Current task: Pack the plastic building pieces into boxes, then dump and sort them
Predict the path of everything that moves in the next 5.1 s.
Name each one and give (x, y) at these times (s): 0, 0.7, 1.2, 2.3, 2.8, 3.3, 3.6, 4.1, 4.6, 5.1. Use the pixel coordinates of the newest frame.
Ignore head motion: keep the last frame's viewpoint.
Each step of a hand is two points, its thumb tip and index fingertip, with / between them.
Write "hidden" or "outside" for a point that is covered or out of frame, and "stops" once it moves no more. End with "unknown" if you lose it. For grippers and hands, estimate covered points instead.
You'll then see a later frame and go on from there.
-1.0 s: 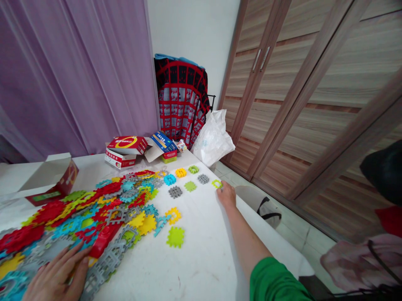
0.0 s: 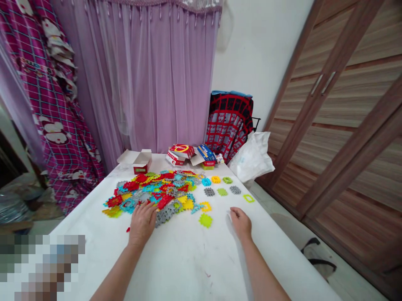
lime green solid square piece: (205, 220) (205, 216) (222, 213) (234, 201) stops
left hand: (154, 211)/(157, 208) (149, 227)/(153, 221) (149, 221)/(151, 216) (155, 215)/(156, 207) (154, 215)/(156, 205) (154, 214)/(156, 206) stops
right hand: (232, 213)/(229, 210) (210, 223)/(208, 219) (226, 217)/(228, 212) (235, 205)/(239, 197) (235, 206)/(238, 199) (237, 206)/(240, 199) (237, 206)/(240, 199) (241, 206)/(241, 199) (222, 199)/(223, 198) (219, 198)/(218, 198)

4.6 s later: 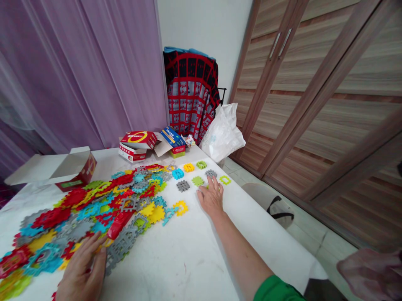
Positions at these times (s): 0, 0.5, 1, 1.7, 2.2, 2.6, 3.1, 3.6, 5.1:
left hand: (104, 251)/(106, 238) (105, 251)/(107, 237) (104, 251)/(107, 239) (105, 252)/(109, 239) (107, 253)/(111, 241) (106, 252)/(110, 241) (107, 251)/(110, 239) (107, 248)/(111, 236) (119, 249)/(119, 236)
right hand: (198, 191)/(199, 189) (194, 193)/(193, 192) (188, 202)/(185, 205) (175, 179)/(181, 170) (176, 179)/(181, 171) (176, 179)/(181, 171) (196, 173)/(194, 169) (191, 225)/(183, 224) (180, 216)/(173, 216)

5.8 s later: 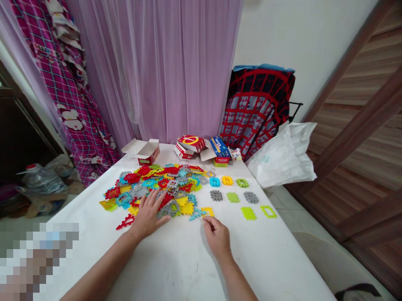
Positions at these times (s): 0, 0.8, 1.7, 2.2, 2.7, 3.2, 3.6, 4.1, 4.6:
red square building piece: hidden hidden (152, 184) (152, 184) (152, 184) (152, 184) (152, 184) (158, 180) (167, 182)
pile of colorful plastic building pieces: (158, 191) (161, 188) (163, 195) (164, 200) (166, 200) (165, 196) stops
left hand: (168, 212)/(165, 193) (146, 178)/(146, 174) (136, 173)/(131, 168) (140, 182)/(137, 177) (141, 189)/(138, 183) (153, 228)/(144, 201) (152, 201)/(148, 187) (158, 186)/(155, 181) (166, 183)/(165, 183)

